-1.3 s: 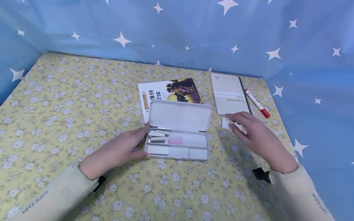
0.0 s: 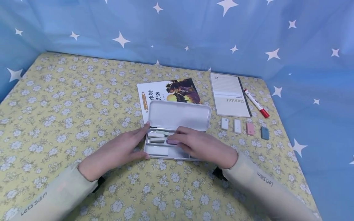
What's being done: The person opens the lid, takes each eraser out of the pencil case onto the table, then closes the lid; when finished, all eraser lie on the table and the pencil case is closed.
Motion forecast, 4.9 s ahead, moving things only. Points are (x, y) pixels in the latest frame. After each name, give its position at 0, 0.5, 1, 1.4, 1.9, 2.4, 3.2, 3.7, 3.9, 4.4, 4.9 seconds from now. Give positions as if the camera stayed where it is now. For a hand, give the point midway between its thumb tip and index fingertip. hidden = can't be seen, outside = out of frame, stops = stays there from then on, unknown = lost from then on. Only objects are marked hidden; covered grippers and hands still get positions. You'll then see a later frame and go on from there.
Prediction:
light pink eraser: (173, 142) (174, 142) (175, 141) (182, 138) (210, 133) (243, 129) (275, 132) (277, 135) stops
right hand: (176, 143) (177, 143) (178, 141) (186, 137) (216, 132) (248, 129) (280, 131) (282, 134) stops

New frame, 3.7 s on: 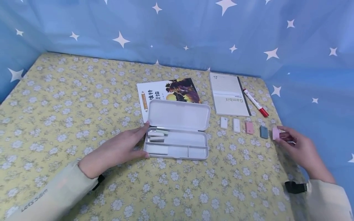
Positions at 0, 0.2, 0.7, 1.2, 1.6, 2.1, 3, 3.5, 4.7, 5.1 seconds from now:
right hand: (281, 133) (281, 133) (282, 134) (281, 134) (281, 134) (275, 123) (182, 141) (163, 151) (161, 152) (160, 153)

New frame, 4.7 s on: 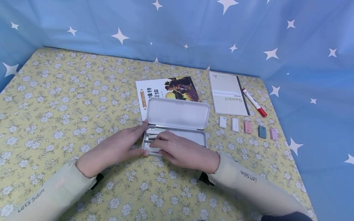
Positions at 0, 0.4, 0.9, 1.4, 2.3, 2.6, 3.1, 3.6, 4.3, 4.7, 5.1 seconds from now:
long white eraser: (152, 149) (154, 150) (154, 150) (155, 149) (170, 129) (188, 128) (214, 134) (224, 140) stops
right hand: (159, 150) (159, 151) (158, 150) (159, 151) (175, 127) (193, 126) (219, 132) (230, 138) stops

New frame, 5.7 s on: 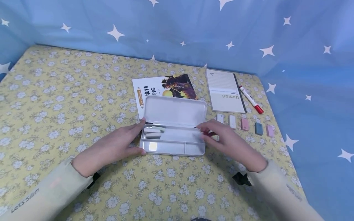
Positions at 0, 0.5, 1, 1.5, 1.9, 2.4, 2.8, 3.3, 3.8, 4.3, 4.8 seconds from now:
grayish-white eraser: (153, 136) (153, 136) (153, 136) (152, 135) (152, 135) (154, 130) (158, 124) (178, 122) (208, 125) (228, 133) (234, 139)
right hand: (203, 133) (163, 139) (155, 139) (154, 140) (157, 136) (159, 128) (164, 124) (184, 122) (215, 125) (235, 133) (241, 138)

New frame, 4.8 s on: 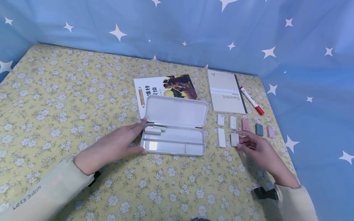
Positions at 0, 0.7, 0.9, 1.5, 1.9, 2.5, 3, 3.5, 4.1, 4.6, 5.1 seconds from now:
short white eraser: (153, 131) (153, 131) (153, 131) (153, 131) (153, 131) (153, 131) hidden hidden (155, 131) (179, 128) (212, 130)
right hand: (241, 139) (241, 139) (241, 139) (243, 133) (205, 130) (163, 132) (155, 133) (154, 134) (160, 132) (183, 126) (219, 127)

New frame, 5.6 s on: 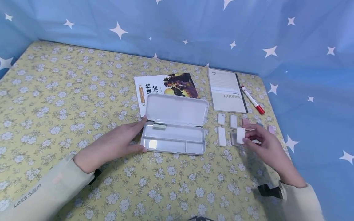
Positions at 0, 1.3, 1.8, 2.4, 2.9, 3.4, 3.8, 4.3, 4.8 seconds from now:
short white eraser: (241, 136) (248, 142) stops
right hand: (248, 133) (254, 139) (255, 139) (223, 125) (183, 125) (165, 127) (162, 129) stops

